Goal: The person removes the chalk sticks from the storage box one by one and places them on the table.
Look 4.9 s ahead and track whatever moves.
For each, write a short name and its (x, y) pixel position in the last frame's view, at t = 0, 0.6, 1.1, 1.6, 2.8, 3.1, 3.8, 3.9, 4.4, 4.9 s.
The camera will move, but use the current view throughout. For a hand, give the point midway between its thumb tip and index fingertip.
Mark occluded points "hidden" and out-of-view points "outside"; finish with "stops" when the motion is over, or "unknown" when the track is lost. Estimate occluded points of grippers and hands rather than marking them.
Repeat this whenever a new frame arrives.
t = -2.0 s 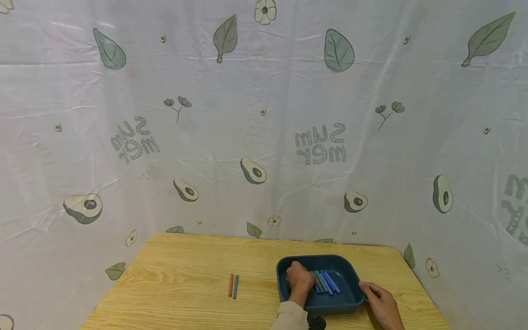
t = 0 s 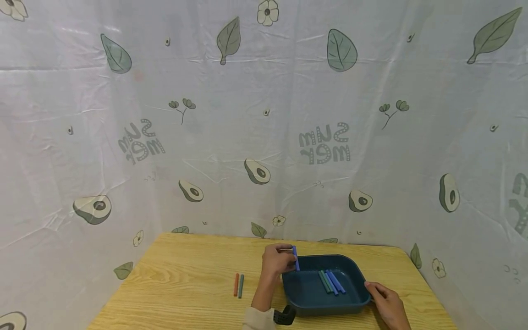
dark blue chalk stick: (296, 258) (270, 256) (250, 258) (233, 268) (234, 284) stops
left hand: (300, 252) (273, 249) (252, 252) (235, 262) (235, 272) (241, 259) (286, 248) (293, 249) (314, 256) (320, 263)

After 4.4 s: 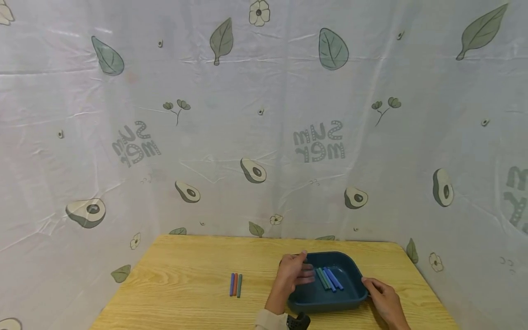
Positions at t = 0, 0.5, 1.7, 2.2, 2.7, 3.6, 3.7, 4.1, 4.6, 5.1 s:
teal chalk stick: (322, 279) (322, 279) (322, 279) (323, 278) (322, 277) (320, 272) (319, 269) (311, 255) (288, 249) (265, 249)
left hand: (311, 254) (317, 261) (327, 276) (326, 276) (326, 275) (323, 267) (322, 265) (314, 252) (291, 244) (268, 245)

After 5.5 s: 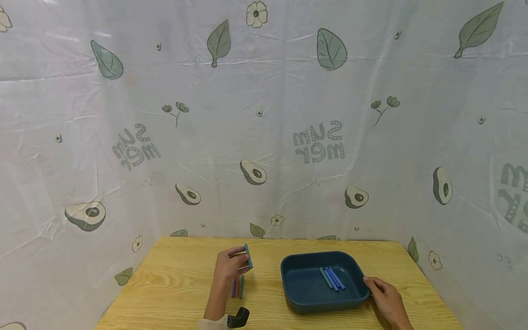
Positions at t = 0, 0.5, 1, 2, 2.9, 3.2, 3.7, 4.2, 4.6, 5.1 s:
teal chalk stick: (248, 256) (233, 269) (228, 280) (230, 285) stops
left hand: (251, 253) (236, 265) (232, 277) (232, 280) (242, 264) (260, 257) (294, 252) (315, 259) (323, 264) (328, 271)

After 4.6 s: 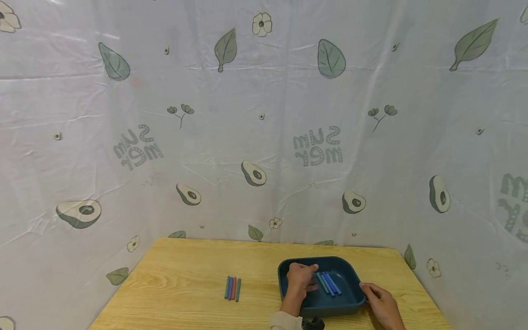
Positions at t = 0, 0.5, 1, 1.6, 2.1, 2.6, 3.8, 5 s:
green chalk stick: (323, 283) (323, 283) (323, 283) (324, 288) (324, 284) (326, 278) (278, 263) (222, 274)
left hand: (320, 267) (325, 275) (327, 279) (326, 284) (326, 282) (329, 273) (281, 257) (226, 271)

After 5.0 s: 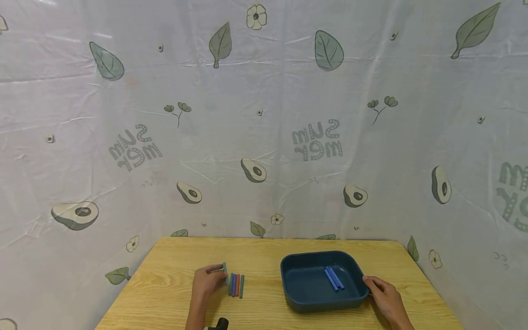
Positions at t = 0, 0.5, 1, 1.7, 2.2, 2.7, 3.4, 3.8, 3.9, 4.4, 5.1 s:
left hand: (230, 270) (230, 279) (230, 279) (232, 273) (252, 262) (282, 253) (320, 255) (327, 258) (328, 261) (333, 267) (334, 271)

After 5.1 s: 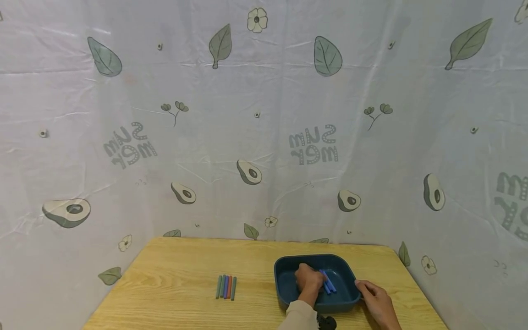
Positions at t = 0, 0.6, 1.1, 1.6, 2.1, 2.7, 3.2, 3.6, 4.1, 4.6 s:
light blue chalk stick: (325, 284) (324, 283) (324, 281) (324, 281) (322, 281) (316, 279) (310, 274) (301, 268) (281, 263) (260, 263)
left hand: (327, 277) (326, 279) (327, 277) (327, 277) (326, 276) (321, 273) (315, 267) (306, 262) (285, 256) (264, 256)

